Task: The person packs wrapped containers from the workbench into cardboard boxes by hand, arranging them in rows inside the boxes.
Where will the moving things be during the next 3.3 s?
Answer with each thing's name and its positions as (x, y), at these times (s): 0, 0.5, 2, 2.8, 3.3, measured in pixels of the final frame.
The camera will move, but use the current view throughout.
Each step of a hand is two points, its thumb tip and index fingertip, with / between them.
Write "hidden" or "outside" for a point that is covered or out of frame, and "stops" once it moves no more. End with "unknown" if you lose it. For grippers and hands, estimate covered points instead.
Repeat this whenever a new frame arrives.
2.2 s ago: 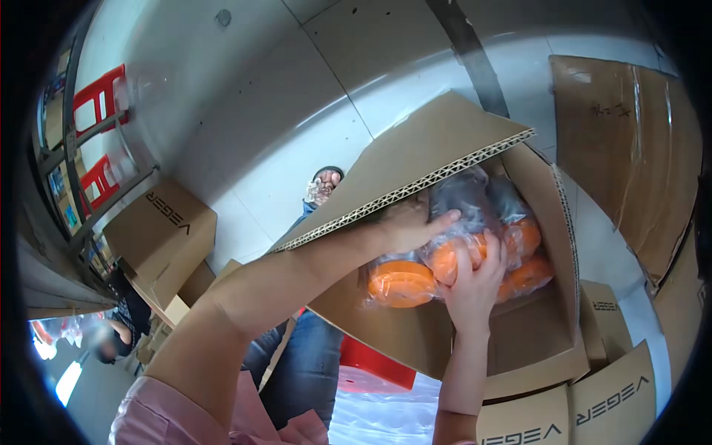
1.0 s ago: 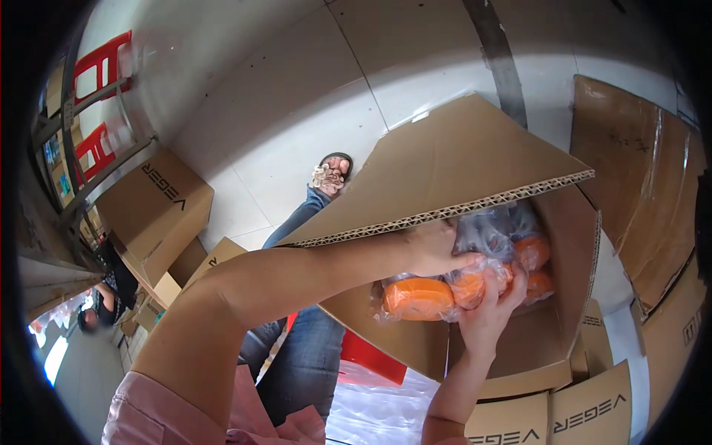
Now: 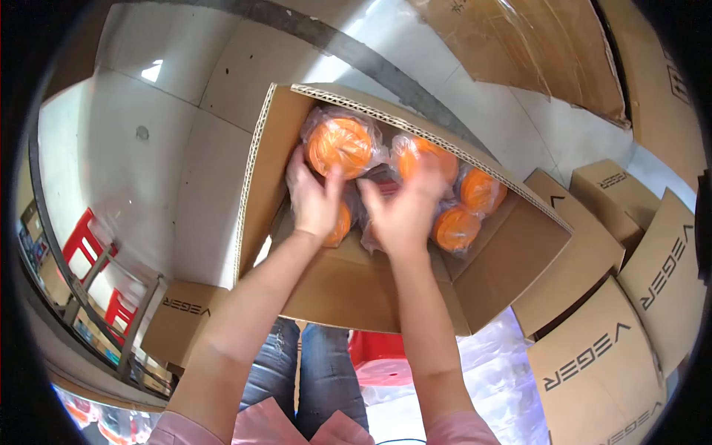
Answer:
plastic-wrapped jar with orange lid: (340, 145) (355, 133) (345, 133) stops
plastic-wrapped jar with orange lid: (333, 221) (333, 221) (318, 215) (332, 203) (329, 235)
plastic-wrapped jar with orange lid: (456, 228) (456, 228) (455, 226) (444, 248) (444, 248)
left hand: (333, 169)/(312, 146) (343, 157)/(354, 104) (313, 242)/(328, 192) (327, 232)/(341, 188) (310, 326)/(309, 300)
right hand: (370, 185)/(406, 149) (417, 168)/(437, 146) (432, 232)/(468, 216) (396, 239)/(398, 206) (390, 236)/(385, 200)

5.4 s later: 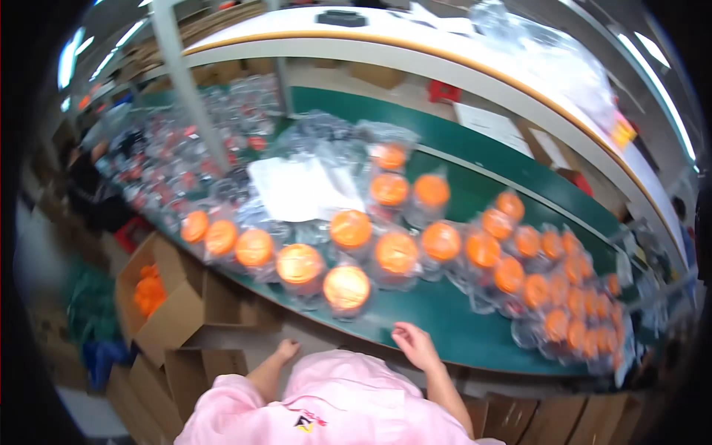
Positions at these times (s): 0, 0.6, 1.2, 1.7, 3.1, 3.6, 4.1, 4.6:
left hand: (296, 348)/(299, 351) (316, 413)/(319, 414) (267, 402)/(266, 396) outside unknown
right hand: (395, 340)/(396, 329) (371, 322)/(361, 307) (360, 335)/(349, 322) (369, 358)/(356, 346) (591, 362)/(594, 371) outside outside outside

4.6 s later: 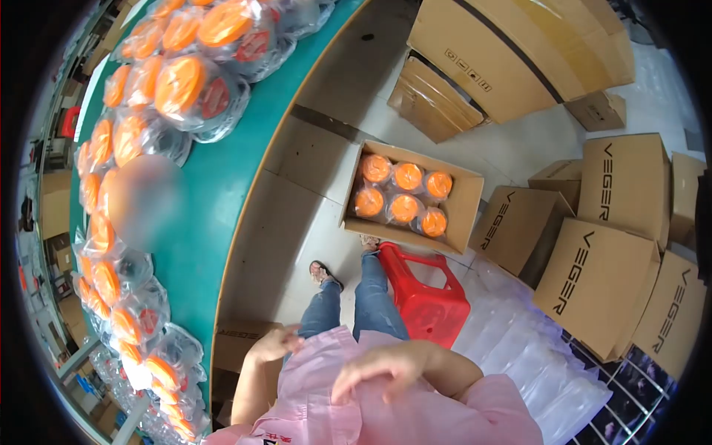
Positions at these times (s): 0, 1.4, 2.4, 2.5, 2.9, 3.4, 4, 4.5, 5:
left hand: (302, 339)/(299, 326) (373, 207)/(380, 194) (368, 209)/(374, 193) (368, 209)/(374, 193) (368, 215)/(372, 200) (381, 178)/(383, 161) (378, 182)/(380, 165) (355, 181)/(348, 172) (353, 180)/(347, 175)
right hand: (381, 397)/(339, 387) (402, 223)/(397, 198) (393, 225)/(391, 204) (393, 223)/(392, 202) (392, 227)/(392, 205) (400, 189)/(413, 170) (396, 187)/(412, 172) (425, 185)/(446, 182) (423, 191)/(434, 175)

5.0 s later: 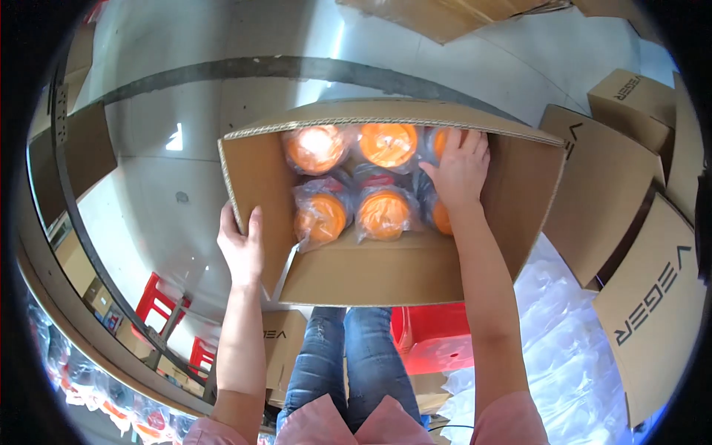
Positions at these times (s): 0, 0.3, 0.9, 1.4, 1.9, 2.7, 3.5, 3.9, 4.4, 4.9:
plastic-wrapped jar with orange lid: (315, 147) (315, 147) (315, 147) (312, 164) (298, 150) (285, 164) (309, 154) stops
plastic-wrapped jar with orange lid: (388, 144) (382, 136) (378, 138) (370, 141) (370, 141) (390, 145) (366, 141) (362, 147) (372, 150) (369, 148)
plastic-wrapped jar with orange lid: (452, 146) (458, 147) (458, 147) (458, 147) (458, 147) (458, 147) (458, 147) (452, 151) (432, 161) (424, 148)
left hand: (255, 216)/(244, 204) (255, 212)/(239, 198) (256, 211)/(248, 198) (252, 211)/(242, 197) (258, 212)/(245, 194) (250, 212)/(228, 196) (331, 199)/(320, 170) (364, 164)/(375, 133) (362, 159)/(383, 132) (363, 157)/(385, 130)
right hand: (425, 167)/(446, 128) (376, 160)/(376, 118) (359, 159)/(387, 123) (324, 167)/(307, 159) (321, 160)/(301, 157) (382, 164)/(404, 123) (347, 160)/(387, 127) (428, 169)/(453, 131) (438, 164)/(420, 145) (412, 165)/(423, 127)

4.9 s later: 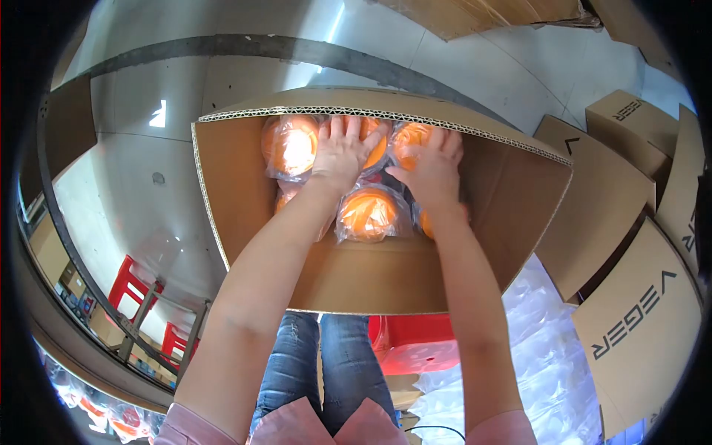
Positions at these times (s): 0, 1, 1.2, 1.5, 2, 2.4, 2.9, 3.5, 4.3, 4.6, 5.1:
plastic-wrapped jar with orange lid: (418, 147) (417, 142) (437, 147) (434, 143) (418, 134) (421, 145) (422, 140) (434, 153) (417, 149) stops
left hand: (353, 151)/(380, 124) (358, 164)/(369, 119) (348, 169)/(344, 123) (347, 163)/(344, 123) (358, 152)/(382, 114) (311, 171)/(304, 119) (348, 168)/(357, 120) (360, 164)/(378, 111) (372, 231)/(392, 203) (369, 223)/(393, 200) (372, 221)/(390, 189)
right hand: (406, 165)/(423, 125) (406, 163)/(419, 123) (439, 164)/(431, 125) (430, 166)/(441, 121) (402, 160)/(437, 117) (425, 182)/(460, 134) (415, 169)/(431, 121) (423, 175)/(449, 130) (434, 236)/(447, 199) (437, 222)/(431, 204) (422, 227)/(404, 217)

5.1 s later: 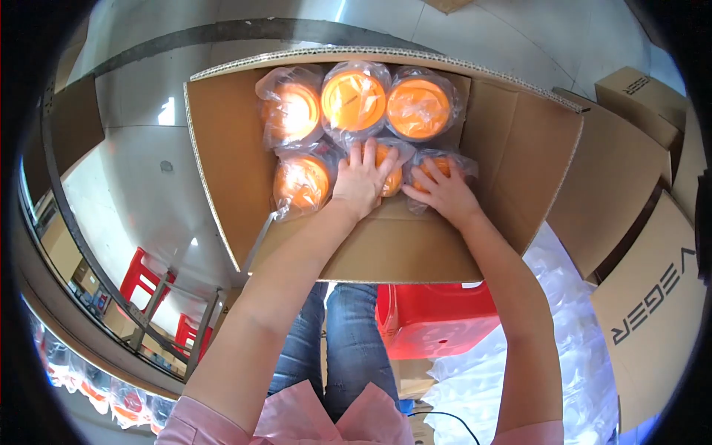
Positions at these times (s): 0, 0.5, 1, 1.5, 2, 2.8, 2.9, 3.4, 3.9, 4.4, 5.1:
plastic-wrapped jar with orange lid: (354, 101) (354, 101) (354, 101) (354, 101) (354, 101) (354, 101) (354, 101) (354, 101) (354, 101) (351, 99) (324, 96)
plastic-wrapped jar with orange lid: (303, 182) (303, 182) (303, 182) (303, 182) (305, 177) (301, 175) (301, 173) (298, 174) (289, 177) stops
plastic-wrapped jar with orange lid: (376, 169) (374, 177) (362, 171) (366, 170) (366, 169) (366, 172) (364, 172) (354, 175) (350, 173) (343, 175) (343, 175)
plastic-wrapped jar with orange lid: (436, 178) (430, 174) (442, 176) (424, 172) (425, 176) (425, 176) (425, 176) (428, 172) (402, 176) stops
left hand: (375, 186)/(393, 151) (372, 195)/(388, 156) (369, 193)/(366, 147) (386, 193)/(344, 150) (320, 199)/(292, 154) (314, 160)/(282, 178) (312, 155)/(284, 178) (316, 180)/(288, 162) (342, 180)/(351, 147) (345, 123)/(366, 86) (344, 236)/(331, 188)
right hand: (429, 194)/(409, 182) (411, 190)/(447, 155) (422, 198)/(444, 157) (402, 190)/(426, 150) (354, 198)/(335, 183) (364, 181)/(345, 165) (362, 182)/(341, 166) (394, 174)/(397, 149) (407, 189)/(418, 153) (426, 122)/(435, 102) (443, 141)/(474, 132)

